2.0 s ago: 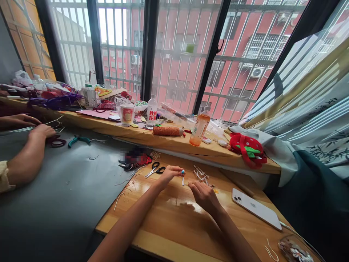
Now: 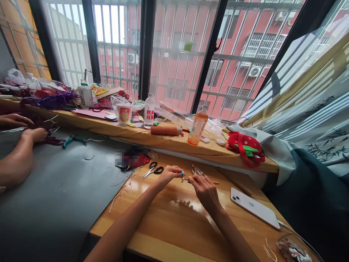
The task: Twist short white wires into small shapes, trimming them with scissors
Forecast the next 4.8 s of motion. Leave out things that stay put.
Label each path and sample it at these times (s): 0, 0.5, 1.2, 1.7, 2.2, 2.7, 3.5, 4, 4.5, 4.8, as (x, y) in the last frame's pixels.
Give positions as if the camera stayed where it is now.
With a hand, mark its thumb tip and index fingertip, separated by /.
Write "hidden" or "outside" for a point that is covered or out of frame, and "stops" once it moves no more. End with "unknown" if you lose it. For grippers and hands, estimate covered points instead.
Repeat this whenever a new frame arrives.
short white wire: (183, 178) (183, 179) (183, 182) (187, 180) (187, 183) (190, 185) (188, 190) (187, 176) (188, 181) (188, 176)
left hand: (185, 175)/(185, 176) (186, 176)/(186, 175) (187, 178)/(188, 178) (187, 178)/(185, 176) (189, 183)/(189, 180) (188, 182)/(189, 183) (190, 190)/(189, 189) (187, 173)/(184, 176) (189, 177)/(187, 180) (187, 173)/(187, 176)
right hand: (192, 181)/(188, 179) (194, 182)/(190, 181) (190, 183)/(190, 191) (189, 181)/(190, 189) (192, 180)/(195, 192) (196, 181)/(196, 192) (193, 181)/(194, 191) (191, 177)/(191, 178) (190, 180)/(187, 180) (192, 177)/(191, 182)

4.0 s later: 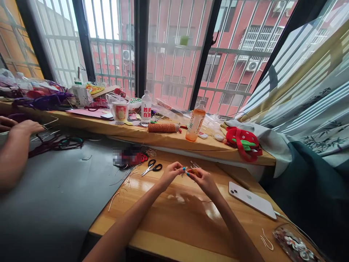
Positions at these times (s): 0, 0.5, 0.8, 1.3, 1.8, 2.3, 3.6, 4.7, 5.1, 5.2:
short white wire: (185, 172) (186, 177) (186, 172) (187, 176) (173, 165) (168, 163) stops
short white wire: hidden hidden hidden hidden hidden (193, 171) (189, 168) (180, 161) stops
left hand: (185, 169)/(182, 172) (187, 173)/(185, 176) (185, 169)/(185, 172) (185, 176)/(190, 174) (172, 167)/(173, 167) (179, 175)/(181, 170) (185, 171)/(188, 175) (182, 168)/(180, 169) stops
right hand: (189, 173)/(189, 174) (188, 176)/(185, 176) (190, 173)/(189, 178) (191, 175)/(190, 182) (198, 174)/(196, 171) (202, 176)/(201, 177) (187, 175)/(188, 172) (194, 176)/(188, 173) stops

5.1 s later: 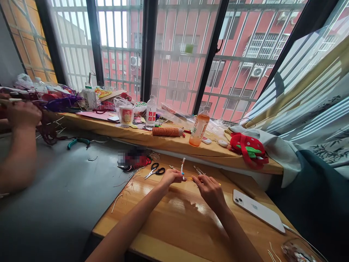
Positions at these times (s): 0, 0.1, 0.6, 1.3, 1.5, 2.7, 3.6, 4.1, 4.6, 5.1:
short white wire: (182, 167) (182, 167) (181, 167) (182, 168) (182, 168) (196, 183) (188, 172) (188, 179) (184, 181) (180, 182)
yellow tweezers: (202, 181) (202, 181) (202, 181) (201, 182) (201, 182) (204, 187) (204, 183) (203, 186) (201, 187) (198, 188)
left hand: (186, 174)/(183, 175) (185, 175)/(183, 175) (184, 174)/(183, 175) (183, 175)/(183, 175) (182, 175)/(182, 176) (192, 184)/(193, 182) (190, 177)/(188, 177) (189, 181)/(187, 179) (187, 173)/(188, 172) (183, 170)/(183, 171)
right hand: (199, 182)/(192, 178) (200, 182)/(192, 177) (199, 181)/(193, 177) (196, 182)/(192, 177) (196, 181)/(192, 177) (192, 182)/(197, 193) (196, 181)/(194, 183) (193, 184)/(192, 183) (192, 186)/(190, 188) (189, 188)/(186, 190)

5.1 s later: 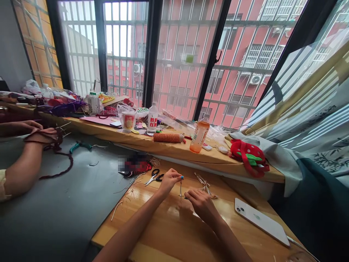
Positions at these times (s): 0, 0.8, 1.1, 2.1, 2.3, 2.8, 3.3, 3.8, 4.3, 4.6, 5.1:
short white wire: (181, 189) (181, 192) (182, 192) (183, 196) (182, 197) (184, 200) (183, 198) (182, 196) (182, 193) (182, 198) (186, 200)
left hand: (184, 177)/(184, 178) (184, 178)/(186, 179) (185, 179)/(186, 180) (188, 180)/(188, 181) (188, 181)/(189, 182) (189, 182)/(191, 183) (189, 183)/(191, 184) (189, 183)/(191, 186) (189, 182)/(191, 183) (188, 181)/(190, 183) (189, 183)/(190, 187)
right hand: (190, 196)/(187, 198) (189, 196)/(188, 198) (190, 196)/(189, 200) (190, 194)/(189, 192) (192, 195)/(189, 194) (191, 195)/(190, 192) (195, 193)/(190, 191) (194, 190)/(192, 192) (193, 189)/(190, 193) (192, 190)/(189, 188) (194, 193)/(190, 193)

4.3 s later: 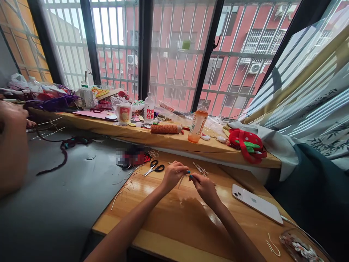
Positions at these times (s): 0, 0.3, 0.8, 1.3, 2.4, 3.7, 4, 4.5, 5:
short white wire: (181, 181) (182, 186) (185, 187) (183, 186) (182, 184) stops
right hand: (192, 177)/(189, 181) (191, 178)/(188, 176) (193, 180)/(190, 181) (189, 180)/(187, 179) (190, 182)/(188, 184) (190, 186)/(186, 185) (191, 183)/(188, 183) stops

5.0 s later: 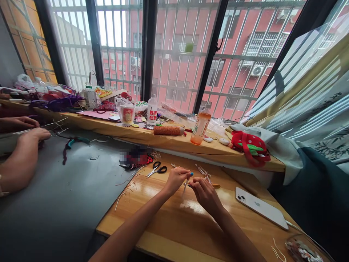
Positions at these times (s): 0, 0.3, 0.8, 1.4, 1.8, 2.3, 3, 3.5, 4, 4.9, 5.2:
short white wire: (185, 186) (185, 186) (184, 187) (185, 187) (185, 189) (186, 189) (187, 190) (189, 190) (191, 188) (192, 182) (194, 169)
yellow tweezers: (203, 185) (202, 185) (201, 185) (202, 189) (202, 186) (202, 185) (206, 186) (206, 186) (205, 182) (206, 184) (213, 178)
left hand: (191, 172)/(193, 178) (190, 170)/(191, 176) (189, 169)/(191, 175) (190, 171)/(192, 176) (190, 172)/(192, 177) (191, 172)/(192, 177) (192, 172)/(193, 177) (192, 173)/(194, 177) (192, 173)/(195, 177) (192, 181)/(192, 181) (190, 178)/(190, 179)
right hand: (193, 186)/(191, 187) (192, 185)/(191, 185) (193, 188)/(188, 187) (192, 190)/(189, 190) (193, 186)/(191, 188) (194, 188)/(190, 188) (195, 185)/(192, 182) (196, 185)/(193, 184) (196, 180)/(193, 180) (196, 181)/(193, 184) (206, 173)/(203, 176)

